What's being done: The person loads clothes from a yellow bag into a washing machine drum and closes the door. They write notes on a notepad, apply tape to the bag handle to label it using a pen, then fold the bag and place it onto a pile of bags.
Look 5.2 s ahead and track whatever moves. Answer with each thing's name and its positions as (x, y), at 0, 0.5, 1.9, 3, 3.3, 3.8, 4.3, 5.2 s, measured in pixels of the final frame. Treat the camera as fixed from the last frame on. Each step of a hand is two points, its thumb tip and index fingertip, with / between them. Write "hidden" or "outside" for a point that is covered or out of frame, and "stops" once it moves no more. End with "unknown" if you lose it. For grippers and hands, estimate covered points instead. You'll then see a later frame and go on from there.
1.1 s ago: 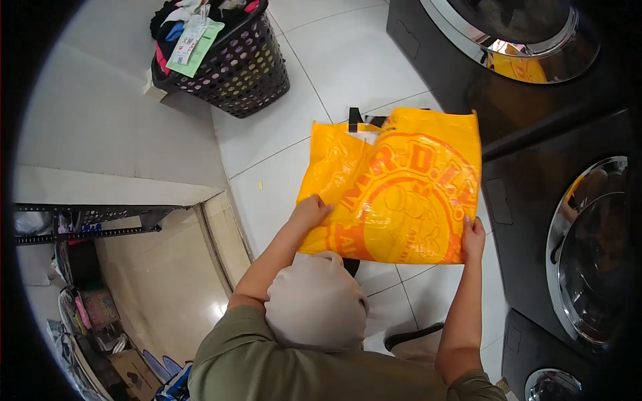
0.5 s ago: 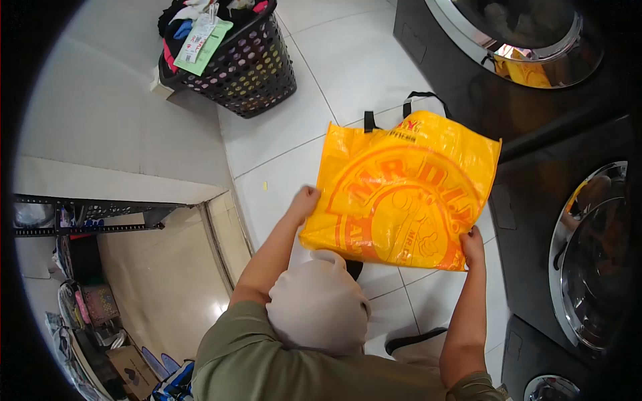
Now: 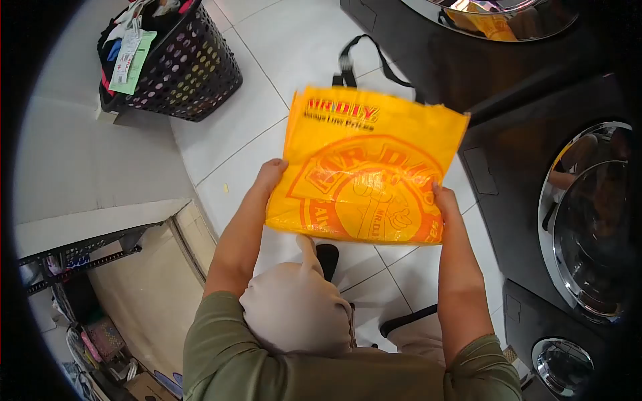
yellow MR. D.I.Y. bag with black handles: (365, 168) (361, 179) (333, 167) hidden hidden hidden hidden hidden
left hand: (285, 158)/(285, 154) (281, 233)/(282, 209) (316, 179)/(304, 163) unknown
right hand: (434, 181)/(431, 185) (433, 244)/(436, 231) (331, 208)/(359, 173) unknown

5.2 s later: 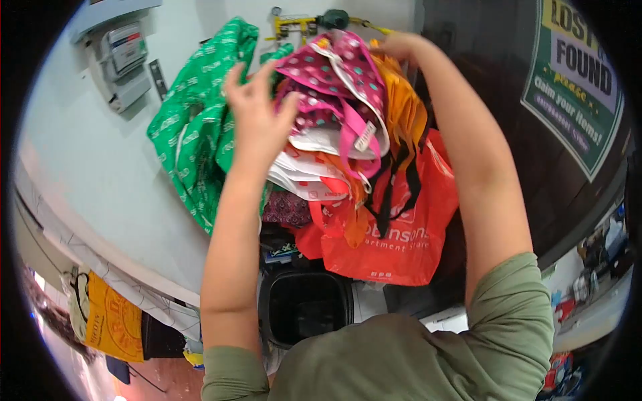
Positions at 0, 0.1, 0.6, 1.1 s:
yellow MR. D.I.Y. bag with black handles: (401, 103) (414, 108) stops
left hand: (299, 98)/(280, 65) (274, 116)/(253, 87) (375, 332)/(376, 330) (518, 329)/(518, 321)
right hand: (366, 54)/(378, 51) (386, 34)/(399, 26) (442, 373)/(444, 368) outside

